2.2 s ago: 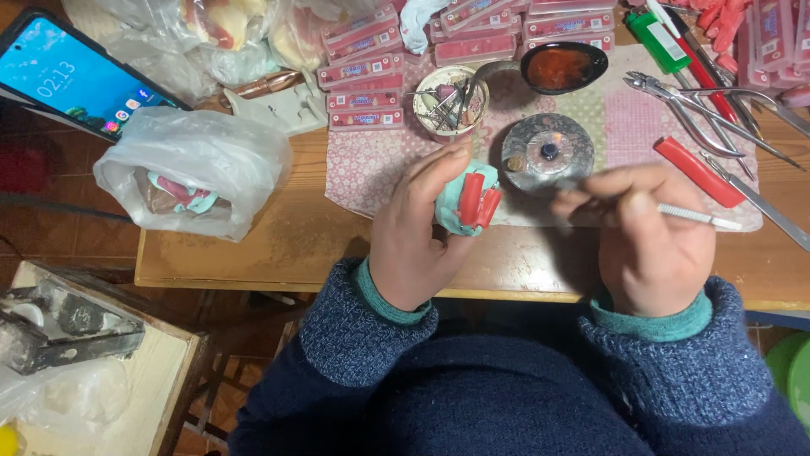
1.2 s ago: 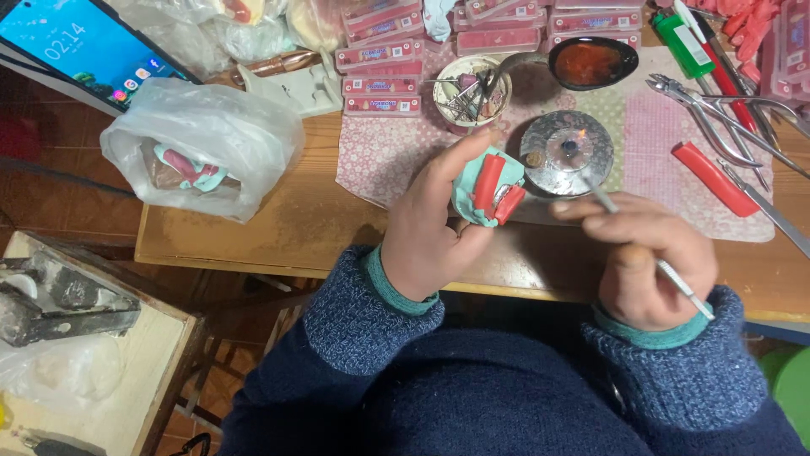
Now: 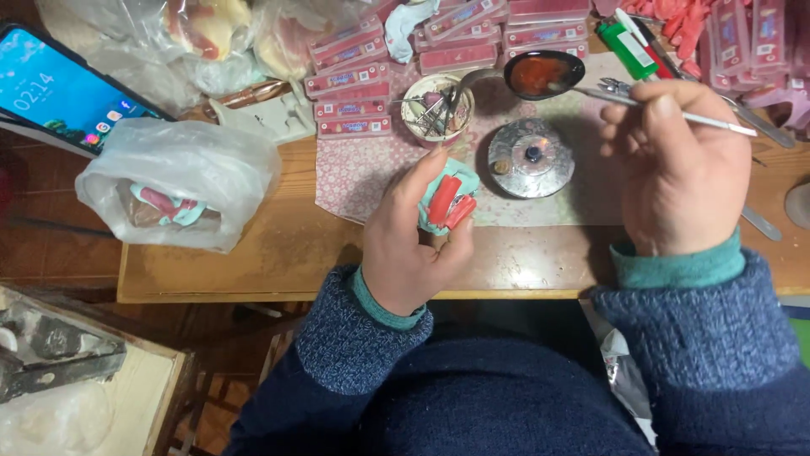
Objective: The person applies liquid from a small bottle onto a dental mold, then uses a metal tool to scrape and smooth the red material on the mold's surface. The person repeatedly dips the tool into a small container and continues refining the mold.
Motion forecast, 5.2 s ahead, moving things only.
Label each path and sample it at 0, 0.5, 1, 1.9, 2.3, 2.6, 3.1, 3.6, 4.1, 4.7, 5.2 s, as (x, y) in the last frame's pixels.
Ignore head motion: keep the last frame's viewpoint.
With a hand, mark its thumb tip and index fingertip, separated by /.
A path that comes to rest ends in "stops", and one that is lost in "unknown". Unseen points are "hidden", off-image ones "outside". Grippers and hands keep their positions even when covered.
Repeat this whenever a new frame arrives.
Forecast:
teal dental mold with red wax: (448, 198) (457, 208) (464, 215) (463, 214) (462, 213) (460, 211) (457, 197) stops
slim metal wax carving tool: (656, 108) (659, 106) (570, 212) (578, 221) (581, 219) (628, 184) (631, 172) (635, 176) (636, 179) (638, 184) (576, 230)
left hand: (466, 214)/(436, 152) (467, 220)/(449, 162) (468, 221)/(461, 178) (467, 222)/(457, 174) (465, 223)/(456, 173) (465, 221)/(459, 171) (473, 218)/(447, 153) (472, 219)/(440, 144) (472, 220)/(438, 146) (470, 222)/(437, 149) (465, 224)/(436, 157)
right hand: (664, 105)/(648, 110) (681, 110)/(651, 119) (586, 207)/(557, 217) (580, 221)/(563, 225) (583, 222)/(566, 222) (640, 184)/(608, 181) (637, 167)/(618, 157) (640, 168)/(615, 163) (638, 172)/(614, 165) (643, 172)/(613, 173) (580, 229)/(554, 224)

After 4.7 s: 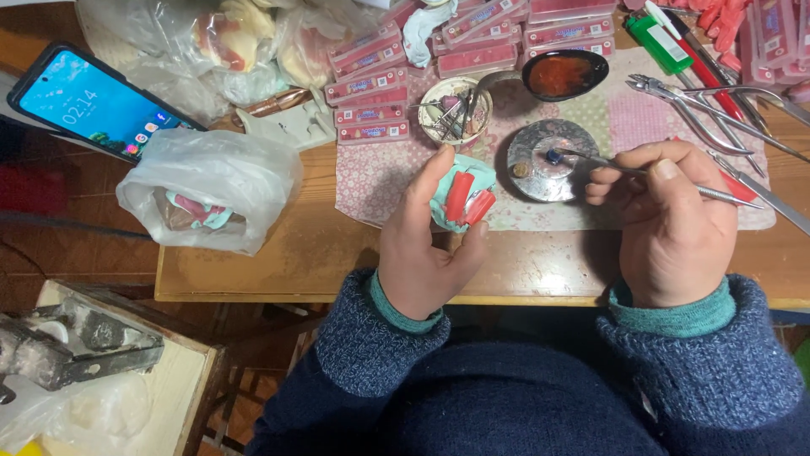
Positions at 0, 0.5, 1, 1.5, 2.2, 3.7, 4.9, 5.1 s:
slim metal wax carving tool: (658, 177) (592, 228) (577, 225) (576, 231) (576, 236) (564, 255) (657, 173) (679, 152)
right hand: (664, 165)/(631, 167) (595, 227)/(569, 222) (575, 229)/(554, 220) (567, 241)/(549, 225) (570, 239)/(554, 227) (553, 259)/(538, 238) (672, 157)/(634, 164) (692, 141)/(659, 153)

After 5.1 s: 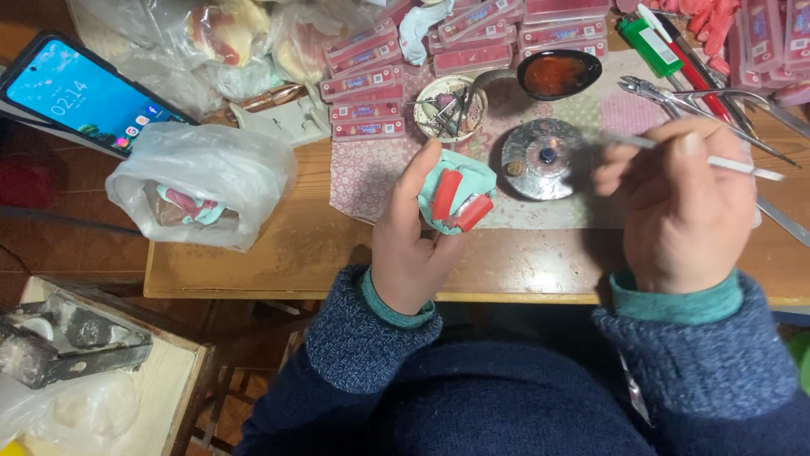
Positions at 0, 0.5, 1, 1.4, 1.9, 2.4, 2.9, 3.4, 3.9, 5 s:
slim metal wax carving tool: (673, 151) (673, 98) (577, 202) (569, 204) (573, 210) (571, 228) (575, 238) (579, 247) (580, 246) (554, 273)
left hand: (461, 217)/(430, 141) (460, 213)/(440, 140) (471, 211)/(451, 150) stops
right hand: (687, 140)/(654, 151) (683, 90)/(656, 108) (588, 190)/(562, 206) (566, 198)/(547, 212) (569, 200)/(553, 214) (566, 218)/(551, 228) (571, 236)/(559, 233) (569, 251)/(564, 240) (571, 249)/(565, 239) (540, 268)/(540, 257)

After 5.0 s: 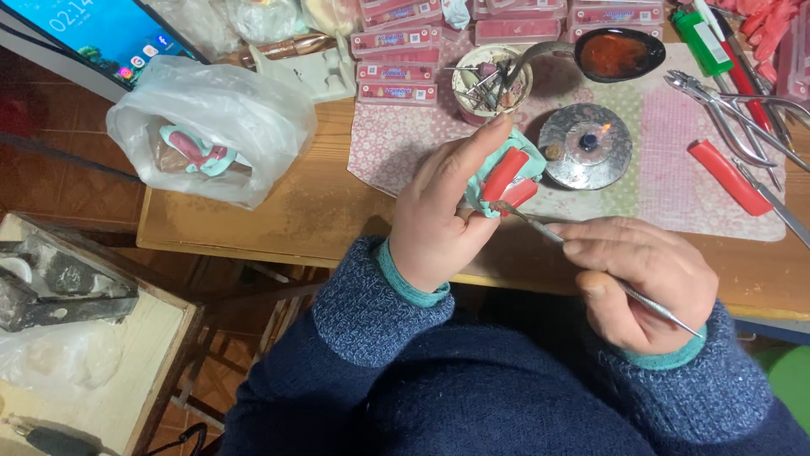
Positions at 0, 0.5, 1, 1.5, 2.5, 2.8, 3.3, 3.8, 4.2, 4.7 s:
teal dental mold with red wax: (505, 176) (506, 177) (510, 175) (512, 176) (511, 177) (507, 178) (514, 175) (497, 162) (492, 149) (498, 148)
slim metal wax carving tool: (600, 267) (602, 262) (618, 250) (627, 245) (636, 239) (628, 245) (619, 281) (723, 164) (707, 166) (712, 165)
left hand: (511, 206)/(502, 125) (510, 203)/(505, 126) (498, 202)/(505, 129) (503, 201)/(507, 130) (504, 202)/(511, 127) (509, 202)/(505, 122) (519, 202)/(511, 119) (520, 190)/(471, 102) (510, 191)/(459, 78) (504, 195)/(471, 93)
right hand: (585, 261)/(584, 248) (590, 257)/(587, 243) (607, 241)/(604, 229) (611, 238)/(607, 228) (620, 232)/(622, 226) (626, 239)/(610, 220) (608, 265)/(599, 243) (726, 150)/(699, 148) (719, 151)/(685, 157) (718, 153)/(685, 157)

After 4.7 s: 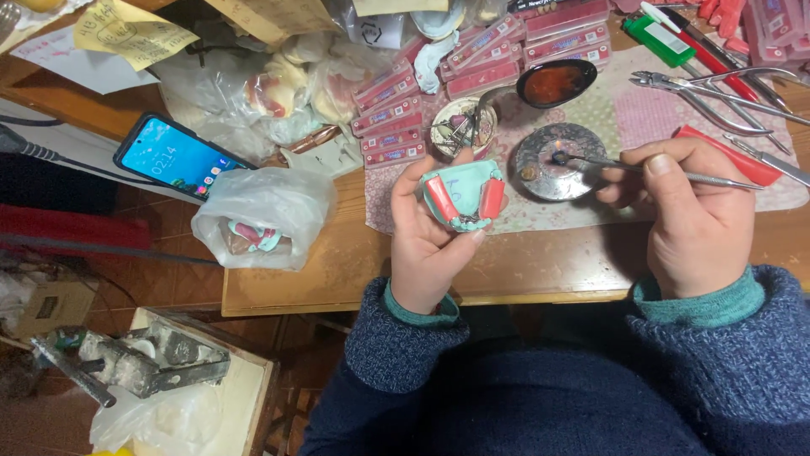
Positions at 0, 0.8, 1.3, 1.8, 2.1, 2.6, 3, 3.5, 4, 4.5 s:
teal dental mold with red wax: (463, 195) (476, 205) (461, 210) (452, 208) (461, 226) (463, 221) (460, 198) (458, 199) (459, 201) (465, 205)
slim metal wax carving tool: (658, 171) (653, 170) (652, 174) (651, 173) (649, 175) (642, 172) (648, 168) (640, 95) (633, 147) (579, 203)
left hand: (478, 231)/(431, 159) (484, 244)/(459, 163) (492, 250)/(459, 173) (481, 234)/(436, 161) (496, 235)/(442, 190) (494, 225)/(443, 188) (498, 205)/(439, 163) (489, 201)/(437, 166) (490, 203)/(437, 173) (491, 207)/(444, 179)
right hand: (658, 160)/(634, 168) (658, 160)/(633, 163) (655, 162)/(632, 167) (661, 161)/(634, 166) (658, 161)/(631, 166) (655, 160)/(629, 166) (665, 152)/(638, 160) (657, 85)/(639, 100) (671, 131)/(640, 158) (591, 198)/(574, 207)

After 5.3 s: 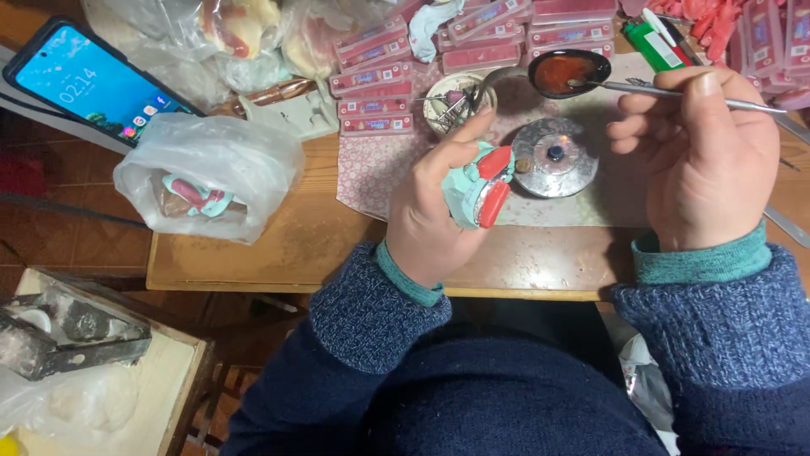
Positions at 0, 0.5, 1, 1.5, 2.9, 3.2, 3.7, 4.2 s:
teal dental mold with red wax: (478, 185) (488, 190) (490, 193) (485, 190) (471, 173) stops
slim metal wax carving tool: (677, 95) (641, 159) (617, 184) (622, 182) (678, 161) (678, 163) (675, 164) (670, 164)
left hand: (505, 188)/(464, 149) (506, 191)/(476, 151) (508, 196)/(484, 154) (508, 193)/(476, 152) (500, 188)/(457, 133) stops
right hand: (707, 86)/(669, 106) (698, 143)/(655, 169) (633, 175)/(605, 187) (645, 178)/(619, 192) (688, 148)/(647, 145) (687, 150)/(648, 146) (682, 154)/(643, 148) (677, 155)/(641, 148)

